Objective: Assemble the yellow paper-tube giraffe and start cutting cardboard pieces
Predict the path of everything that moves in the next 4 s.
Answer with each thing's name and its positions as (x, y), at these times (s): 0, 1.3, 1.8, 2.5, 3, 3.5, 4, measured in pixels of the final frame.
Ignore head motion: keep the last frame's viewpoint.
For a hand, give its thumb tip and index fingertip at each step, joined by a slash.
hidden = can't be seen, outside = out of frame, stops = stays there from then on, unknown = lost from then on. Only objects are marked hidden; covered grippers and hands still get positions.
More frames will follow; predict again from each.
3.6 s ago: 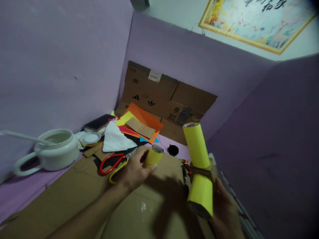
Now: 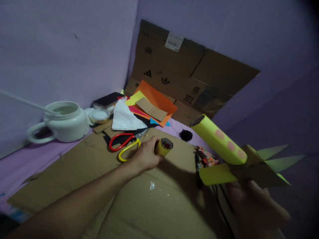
short yellow paper tube: (163, 147) (163, 149) (161, 148) (167, 153) stops
left hand: (162, 157)/(163, 144) (160, 160)/(161, 146) (160, 158)/(161, 144) (169, 144)/(167, 123) (173, 142)/(171, 131) (175, 150)/(171, 132) (177, 147)/(172, 133)

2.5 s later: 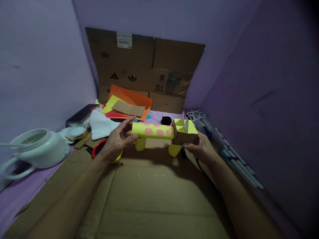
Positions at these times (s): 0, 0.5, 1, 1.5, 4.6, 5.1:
yellow paper-tube giraffe with pink spots: (167, 133) (167, 133) (167, 133) (167, 132) (185, 133) hidden
left hand: (137, 135)/(135, 118) (141, 133)/(140, 124) (145, 138)/(143, 125) (146, 136)/(143, 126) (147, 152)/(146, 142) (146, 152)/(145, 142)
right hand: (182, 146)/(181, 132) (183, 146)/(182, 130) (183, 145)/(182, 131) (183, 145)/(182, 130) (192, 148)/(188, 136) unknown

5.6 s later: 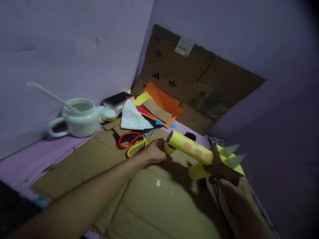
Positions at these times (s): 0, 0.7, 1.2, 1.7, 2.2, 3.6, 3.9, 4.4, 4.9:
yellow paper-tube giraffe with pink spots: hidden (203, 153) (198, 150) (195, 148) (194, 149) (204, 155) (202, 154) stops
short yellow paper tube: (168, 148) (170, 151) (168, 150) (171, 151) (172, 152) (182, 158) stops
left hand: (172, 160)/(173, 146) (172, 161)/(173, 143) (163, 151)/(166, 133) (169, 154)/(168, 135) (178, 159)/(171, 144) (199, 149)/(201, 139) (194, 148)/(197, 141) stops

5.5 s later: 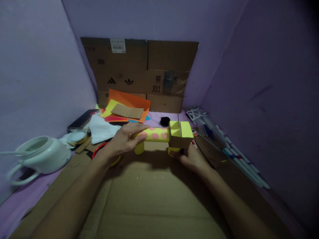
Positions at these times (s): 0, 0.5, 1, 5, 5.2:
yellow paper-tube giraffe with pink spots: (163, 135) (164, 135) (164, 135) (180, 96) (179, 108)
short yellow paper tube: (140, 147) (140, 148) (138, 148) (161, 99) (143, 105)
left hand: (146, 136)/(151, 128) (146, 136)/(150, 128) (147, 138)/(147, 119) (165, 101)/(163, 98) (148, 109)/(145, 101)
right hand: (174, 151)/(171, 143) (174, 151)/(171, 145) (174, 152)/(170, 145) (183, 108)/(188, 101) (181, 128)/(181, 120)

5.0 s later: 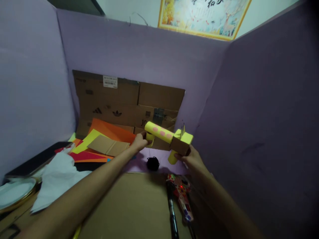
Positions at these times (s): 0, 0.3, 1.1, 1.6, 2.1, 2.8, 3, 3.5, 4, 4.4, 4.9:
yellow paper-tube giraffe with pink spots: (170, 138) (169, 158) (157, 216) (152, 223) (151, 219) (151, 220) (150, 221) (150, 222) (151, 220) stops
short yellow paper tube: (150, 137) (124, 154) outside outside outside outside outside outside outside stops
left hand: (154, 140)/(152, 135) (129, 163)/(128, 148) outside/(103, 234) outside/(115, 220) (107, 232)/(118, 211) (106, 235)/(117, 214) (106, 233)/(116, 216) (106, 235)/(115, 217) (105, 237)/(114, 220) (104, 236)/(117, 215) (107, 238)/(118, 217)
right hand: (174, 155)/(179, 145) (172, 191)/(171, 176) outside outside/(165, 222) outside/(168, 221) outside/(169, 222) outside/(168, 222) outside/(167, 223) outside/(161, 229) outside/(160, 225) outside/(159, 227)

